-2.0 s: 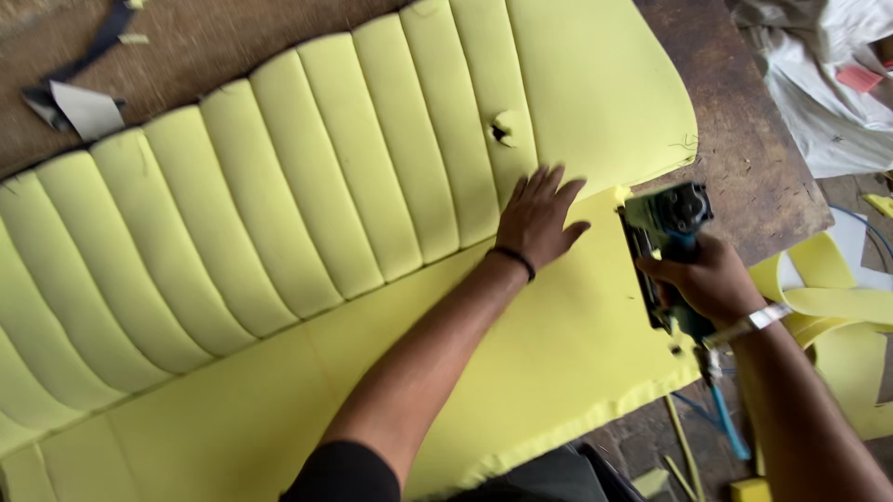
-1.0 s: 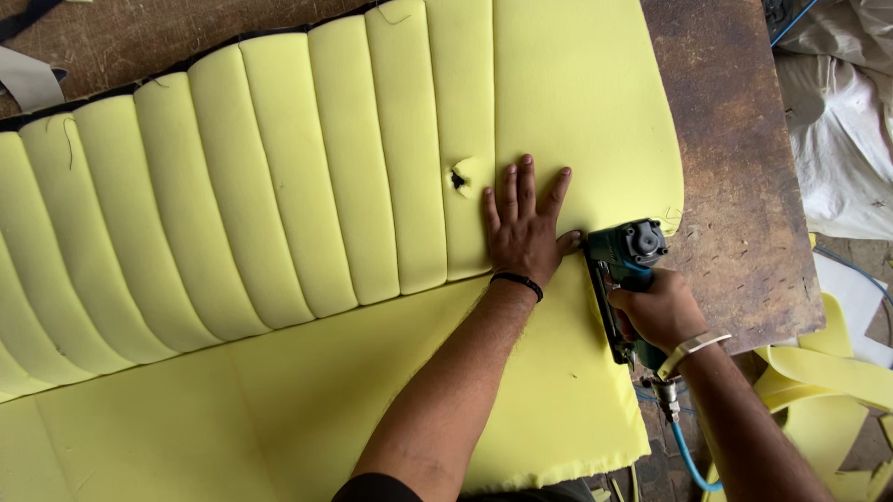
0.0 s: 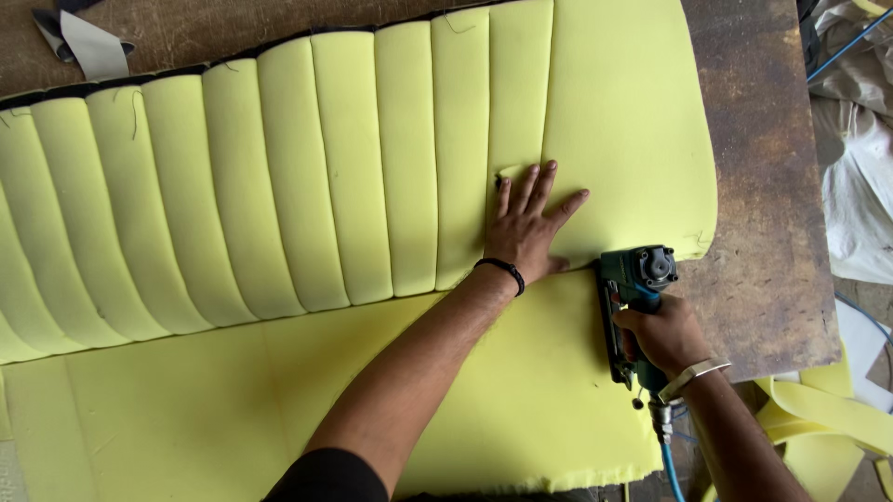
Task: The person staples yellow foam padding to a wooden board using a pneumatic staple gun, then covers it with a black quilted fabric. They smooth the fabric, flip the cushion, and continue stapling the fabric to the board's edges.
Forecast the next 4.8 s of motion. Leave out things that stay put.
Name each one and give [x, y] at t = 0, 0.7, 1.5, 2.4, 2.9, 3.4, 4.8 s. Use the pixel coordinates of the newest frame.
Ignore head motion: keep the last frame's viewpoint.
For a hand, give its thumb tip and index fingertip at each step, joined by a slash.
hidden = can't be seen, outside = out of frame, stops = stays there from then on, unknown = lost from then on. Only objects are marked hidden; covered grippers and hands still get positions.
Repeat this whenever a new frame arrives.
teal pneumatic staple gun: [635, 307] [604, 311] [588, 306] [578, 317] [515, 322] [496, 318] [471, 310]
left hand: [568, 270]/[586, 191] [561, 252]/[583, 182] [539, 260]/[564, 188] [486, 286]/[474, 191] [476, 276]/[469, 190] [458, 281]/[462, 207] [445, 264]/[455, 196]
right hand: [620, 318]/[620, 318] [590, 317]/[585, 308] [569, 322]/[565, 313] [559, 323]/[558, 315] [495, 331]/[494, 323] [480, 328]/[479, 326] [459, 324]/[461, 325]

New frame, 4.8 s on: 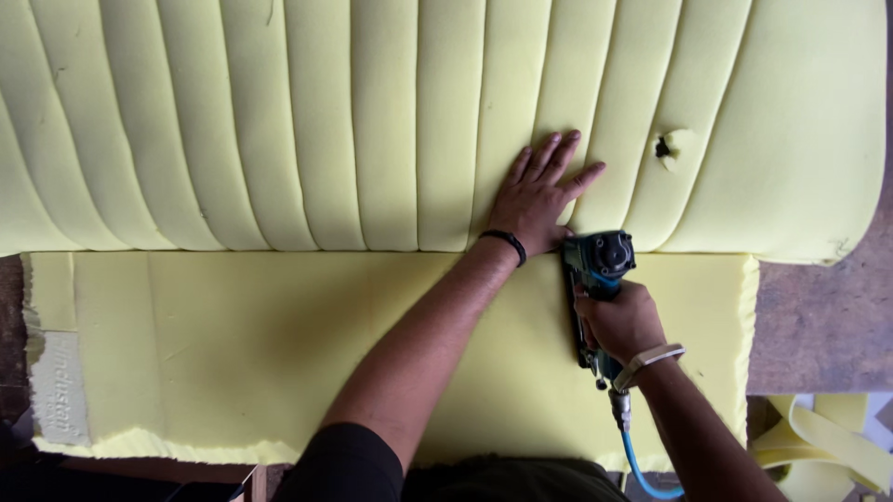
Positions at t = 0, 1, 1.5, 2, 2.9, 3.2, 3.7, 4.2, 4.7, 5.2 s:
teal pneumatic staple gun: [597, 290] [592, 288] [596, 293] [595, 285] [813, 315] outside outside stops
black quilted fabric cover with yellow foam backing: [419, 119] [419, 119] [419, 119] [419, 119] [419, 119] [419, 119] [419, 119] [419, 119] outside [558, 10]
left hand: [569, 234]/[607, 159] [528, 225]/[546, 146] [511, 182]/[517, 145] [485, 212]/[493, 118] [510, 186]/[513, 80] [574, 155]/[560, 66] [772, 119]/[791, 24] outside outside [692, 193]/[669, 126]
right hand: [583, 304]/[581, 304] [569, 299]/[569, 286] [575, 302]/[574, 291] [575, 292]/[572, 280] [766, 312]/[776, 311] [852, 280]/outside [882, 231]/outside [611, 125]/[669, 54] [633, 115]/[692, 48] [613, 202]/[663, 163]

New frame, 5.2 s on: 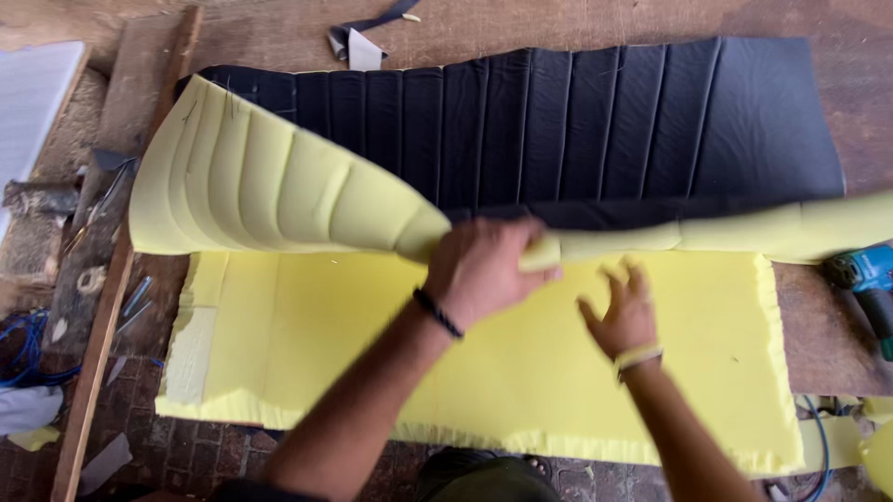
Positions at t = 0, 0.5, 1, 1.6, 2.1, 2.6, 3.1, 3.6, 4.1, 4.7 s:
black quilted fabric cover with yellow foam backing: [481, 195] [447, 248] [440, 269] [449, 277] [440, 284] [479, 277] [479, 277] [479, 277] [479, 277] [470, 215]
left hand: [558, 273]/[539, 240] [497, 411]/[514, 385] [499, 469]/[519, 440] [395, 288]/[394, 290] [301, 289]/[302, 294] [398, 321]/[370, 302] [574, 384]/[558, 324] [565, 409]/[577, 344] [385, 386]/[386, 326] [404, 360]/[416, 325]
right hand: [576, 301]/[605, 268] [542, 473]/[539, 446] [518, 350]/[523, 324] [476, 292]/[482, 283] [487, 296]/[491, 290] [528, 314]/[534, 283] [661, 391]/[686, 349] [665, 402]/[675, 331] [652, 406]/[664, 332] [582, 378]/[565, 332]

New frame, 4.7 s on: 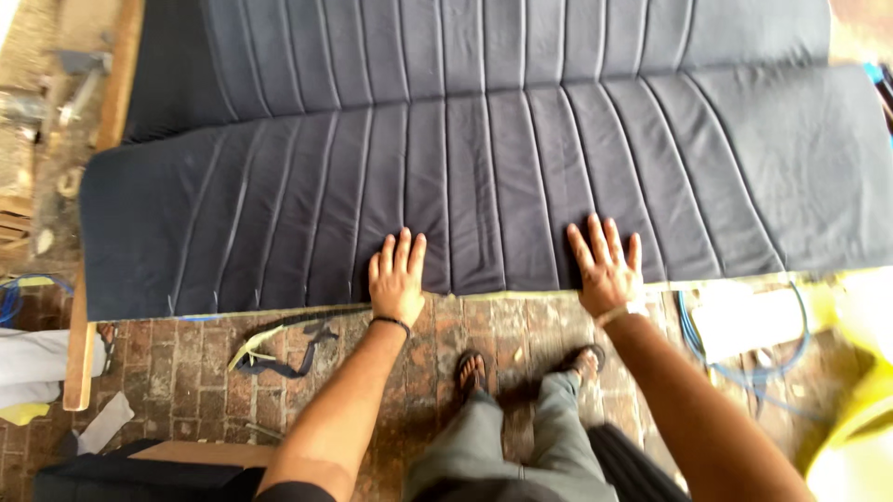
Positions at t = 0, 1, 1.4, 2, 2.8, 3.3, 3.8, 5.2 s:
black quilted fabric cover with yellow foam backing: [467, 112] [467, 107] [456, 91] [481, 90] [472, 107] [484, 112] [504, 92] [484, 106]
left hand: [410, 275]/[420, 236] [415, 275]/[420, 244] [407, 273]/[415, 236] [415, 275]/[422, 239] [651, 249]/[669, 220] [710, 305]/[715, 280] [736, 287]/[735, 273] [384, 316]/[380, 256]
right hand: [591, 271]/[573, 225] [593, 292]/[588, 233] [605, 254]/[585, 220] [599, 257]/[580, 224] [755, 235]/[769, 245] [792, 181]/[783, 206] [775, 138]/[748, 155] [582, 298]/[576, 243]

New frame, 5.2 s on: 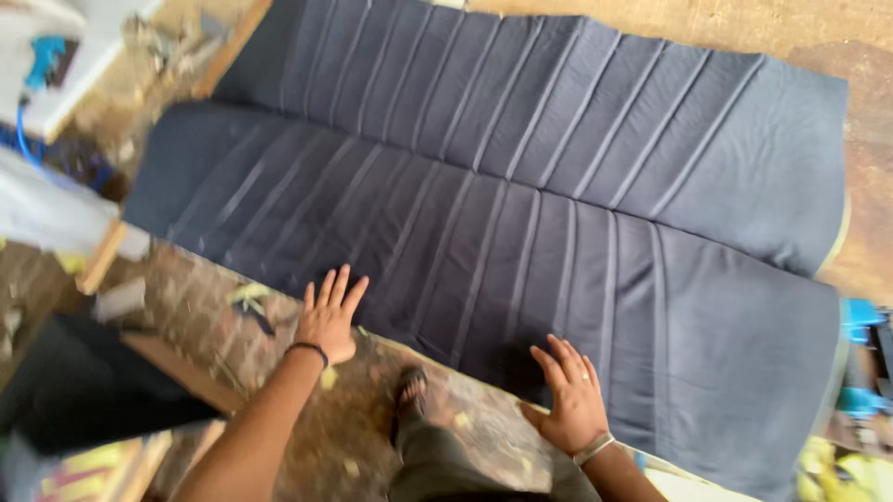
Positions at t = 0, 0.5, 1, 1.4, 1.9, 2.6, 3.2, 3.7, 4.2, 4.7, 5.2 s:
black quilted fabric cover with yellow foam backing: [495, 188] [449, 182] [331, 193] [191, 330] [407, 302] [460, 346] [485, 369] [506, 395] [522, 401] [524, 400] [562, 415]
plywood board padded with yellow foam: hidden hidden hidden outside outside [459, 400] [468, 416] [492, 438] [473, 424] [467, 432] [502, 457]
left hand: [342, 335]/[362, 280] [354, 313]/[375, 287] [198, 334]/[233, 293] outside outside [374, 363]/[391, 354] [392, 390]/[414, 360] [497, 451]/[509, 409] [481, 432]/[496, 399] [476, 439]/[490, 407] [479, 447]/[499, 415]
right hand: [520, 401]/[533, 345] [522, 368]/[518, 324] [478, 479]/[476, 414] unknown

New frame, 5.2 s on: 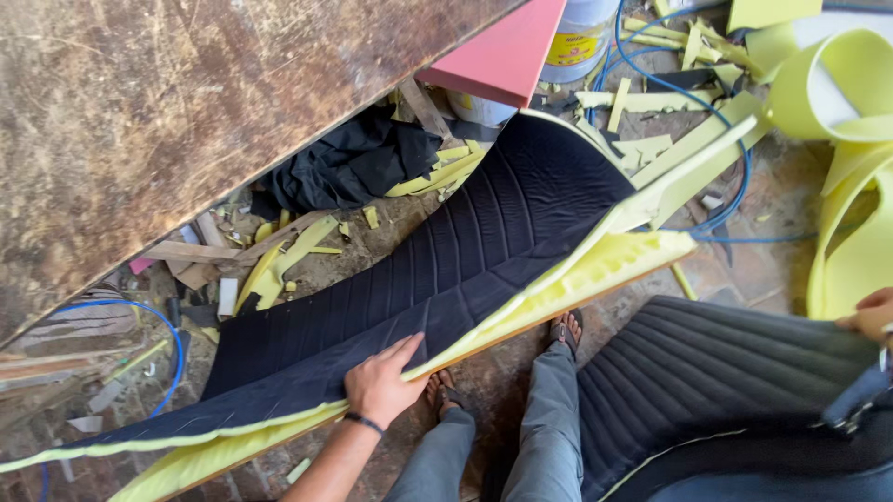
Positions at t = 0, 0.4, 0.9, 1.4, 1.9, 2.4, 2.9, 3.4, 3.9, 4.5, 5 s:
black quilted fabric cover with yellow foam backing: [440, 279] [413, 273] [392, 295] [329, 317] [324, 321] [308, 335] [293, 345] [308, 333] [322, 323] [338, 355] [370, 347]
plywood board padded with yellow foam: [446, 360] [414, 361] [415, 355] [355, 361] [346, 348] [328, 363] [319, 385] [336, 382] [348, 366] [347, 388] [350, 415]
curved black ribbed seat: [733, 411] [546, 404] stops
left hand: [422, 372]/[416, 332] [419, 368]/[407, 326] [308, 410]/[311, 378] [262, 456]/[262, 418] [259, 444]/[252, 406] [241, 464]/[196, 444] [375, 489]/[360, 491] [361, 473]/[346, 478] [305, 432]/[221, 404] [278, 462]/[253, 458] [356, 443]/[313, 407]
right hand: [811, 320]/[843, 309] [493, 368]/[461, 304] [498, 296]/[469, 284] [420, 299]/[397, 287] [409, 288]/[382, 272] [433, 274]/[416, 235] [425, 292]/[401, 255] [412, 309]/[393, 277] [442, 281]/[429, 238] [416, 310]/[401, 278] [529, 249]/[506, 229]

